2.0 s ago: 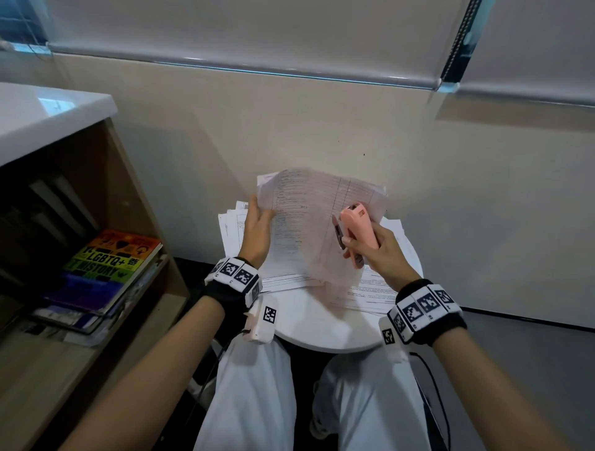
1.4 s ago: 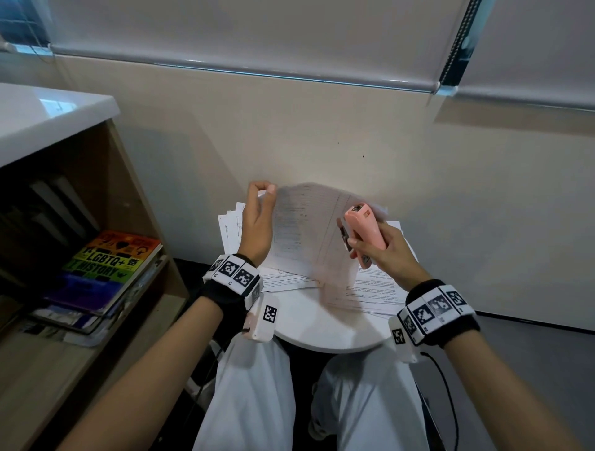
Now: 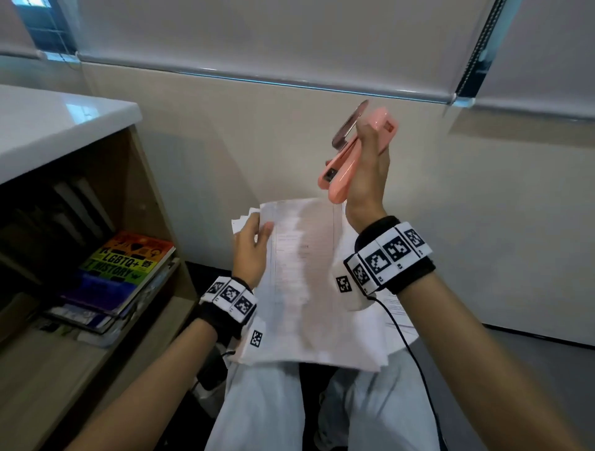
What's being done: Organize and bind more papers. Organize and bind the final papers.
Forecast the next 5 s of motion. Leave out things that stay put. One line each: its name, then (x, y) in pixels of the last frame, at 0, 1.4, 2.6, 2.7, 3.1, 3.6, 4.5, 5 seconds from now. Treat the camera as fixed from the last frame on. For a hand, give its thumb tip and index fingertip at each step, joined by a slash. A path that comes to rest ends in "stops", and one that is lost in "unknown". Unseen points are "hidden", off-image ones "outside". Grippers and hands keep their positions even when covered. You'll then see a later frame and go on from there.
pink stapler: (359, 153) (372, 171) (401, 264) (393, 264) (374, 295) (377, 297) (380, 270) (310, 284)
paper set with dense printed text: (311, 284) (312, 285) (372, 249) stops
paper set with column form on top: (299, 286) (299, 286) (299, 286) (299, 286) (291, 246) (291, 238) (332, 318) (323, 325)
left hand: (271, 219)/(277, 221) (274, 217)/(275, 237) (274, 274)/(241, 268) (273, 274)/(242, 266) (269, 272)/(240, 265) (261, 263)/(257, 262) (285, 320)/(289, 314) (288, 307)/(287, 275)
right hand: (357, 124)/(351, 133) (369, 145)/(367, 154) (384, 252)/(392, 270) (380, 256)/(386, 265) (361, 293)/(371, 297) (360, 290)/(371, 301) (366, 258)/(373, 258) (298, 278)/(311, 269)

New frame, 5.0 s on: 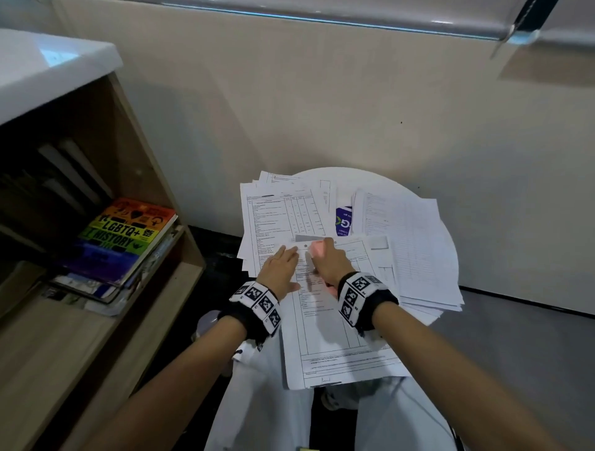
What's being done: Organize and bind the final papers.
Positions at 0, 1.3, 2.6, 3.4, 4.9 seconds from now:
pink stapler: (321, 259) (316, 241) (366, 252) (355, 240) (341, 249)
left hand: (297, 284)/(296, 249) (301, 283)/(304, 247) (341, 274)/(337, 246) (339, 280)/(345, 249) (321, 247)/(321, 245)
right hand: (309, 253)/(323, 243) (307, 241)/(321, 230) (358, 253)/(373, 243) (357, 248)/(363, 230) (331, 257)/(343, 240)

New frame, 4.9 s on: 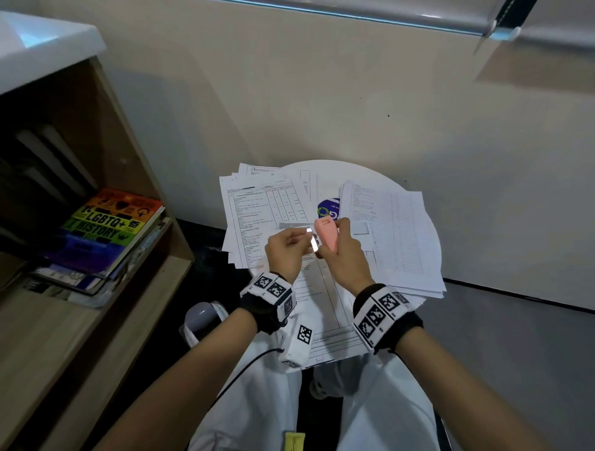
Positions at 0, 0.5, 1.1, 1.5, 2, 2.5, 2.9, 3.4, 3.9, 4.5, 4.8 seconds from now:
pink stapler: (327, 238) (345, 267) (349, 268) (346, 269) (346, 270) (378, 265) (377, 274) (378, 276) (388, 277) (388, 273) (386, 269)
paper set with column form on top: (321, 298) (321, 298) (321, 298) (321, 298) (316, 292) (327, 284) (331, 286) (332, 284) (334, 283) (333, 280) (329, 284)
left hand: (308, 236)/(308, 234) (209, 284)/(211, 284) (197, 323)/(196, 321) (207, 281)/(204, 275) (274, 281)/(273, 262) (284, 260)/(280, 254) (287, 258)/(288, 249) (294, 251)/(295, 258) (314, 251)/(307, 248) (300, 241)/(296, 245) (296, 249)/(286, 243)
right hand: (318, 245)/(330, 229) (332, 256)/(345, 252) (339, 262)/(344, 252) (336, 262)/(343, 254) (339, 262)/(348, 256) (371, 258)/(368, 263) (369, 263)/(369, 271) (370, 267)/(371, 272) (380, 273)/(379, 274) (381, 268)/(380, 264) (377, 262)/(376, 258)

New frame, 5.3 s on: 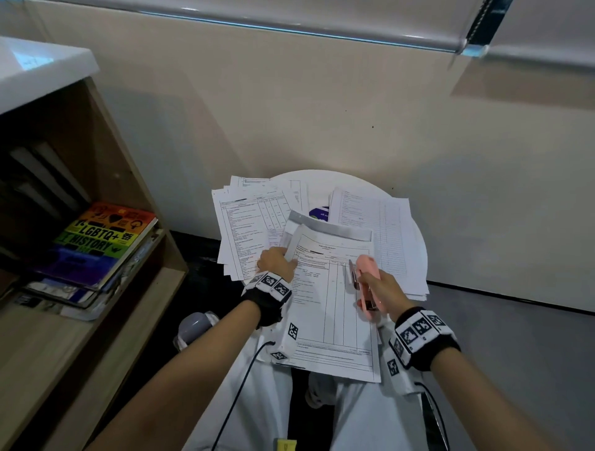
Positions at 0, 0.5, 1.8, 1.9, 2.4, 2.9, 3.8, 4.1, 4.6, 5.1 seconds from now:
pink stapler: (367, 284) (369, 289) (379, 233) (379, 236) (372, 237) (377, 129) (298, 153) (336, 152) (388, 268) (394, 234)
paper set with column form on top: (329, 298) (325, 300) (318, 209) (318, 228) (319, 242) (323, 274) (324, 308) (316, 297) (337, 271) (362, 235)
paper set with itemized table on top: (253, 223) (253, 223) (253, 223) (253, 223) (253, 223) (253, 223) (253, 223) (253, 223) (253, 223) (266, 230)
left hand: (297, 260)/(290, 257) (293, 266)/(279, 269) (277, 187)/(253, 172) (282, 194)/(259, 180) (274, 196)/(275, 196) (271, 210)/(277, 207) (274, 227)/(280, 243) (268, 225)/(274, 242) (277, 220)/(279, 220) (250, 244)/(224, 237)
right hand: (361, 278)/(360, 278) (362, 283)/(360, 283) (366, 233)/(372, 201) (365, 237)/(368, 211) (359, 235)/(358, 212) (370, 98)/(379, 96) (283, 144)/(287, 158) (325, 120)/(329, 131) (381, 251)/(376, 263) (381, 221)/(389, 235)

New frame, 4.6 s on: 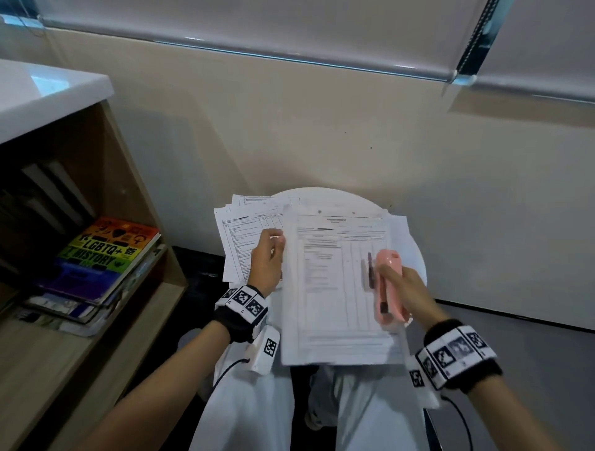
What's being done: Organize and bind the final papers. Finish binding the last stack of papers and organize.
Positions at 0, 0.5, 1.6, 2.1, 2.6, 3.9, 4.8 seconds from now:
pink stapler: (389, 284) (393, 251) (378, 286) (325, 271) (296, 279) (286, 265) (331, 275)
paper set with column form on top: (340, 286) (363, 254) (370, 258) stops
paper set with itemized table on top: (246, 232) (272, 236) (272, 266) (306, 343) (300, 344) (304, 344) (312, 338)
left hand: (280, 236)/(282, 237) (252, 259)/(227, 253) (239, 282)/(240, 262) (265, 316)/(260, 301) (283, 307)/(279, 272) (284, 308)/(282, 276) (297, 291)/(275, 272)
right hand: (381, 267)/(377, 279) (381, 238)/(389, 252) (371, 270)/(369, 276) (313, 271)/(321, 261) (289, 275)/(301, 265) (287, 271)/(289, 253) (321, 274)/(338, 268)

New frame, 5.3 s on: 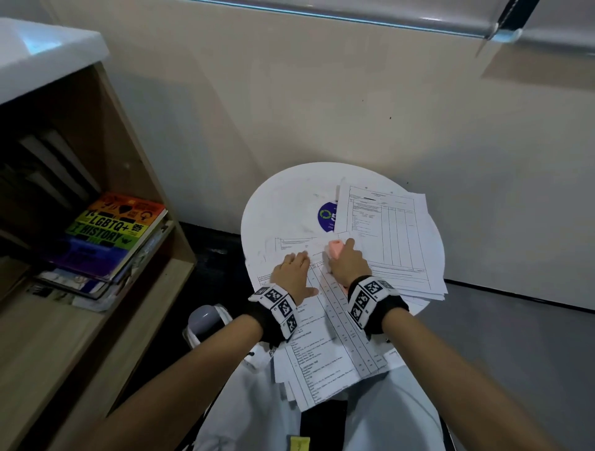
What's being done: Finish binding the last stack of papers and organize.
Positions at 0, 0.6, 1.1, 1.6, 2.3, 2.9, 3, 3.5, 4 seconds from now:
pink stapler: (336, 254) (330, 249) (324, 243) (327, 237) (319, 242) (331, 258) (337, 267) (346, 266) (340, 266)
left hand: (316, 287)/(308, 254) (316, 288)/(315, 255) (316, 286)/(317, 254) (317, 287)/(317, 255) (303, 250)/(299, 243) (224, 256)/(227, 258) (202, 283)/(205, 283) (205, 324)/(205, 327) (221, 297)/(212, 293)
right hand: (327, 255)/(345, 248) (327, 257)/(339, 238) (323, 253)/(334, 232) (320, 239)/(337, 232) (306, 250)/(322, 237) (319, 261)/(332, 251) (327, 261)/(339, 255) stops

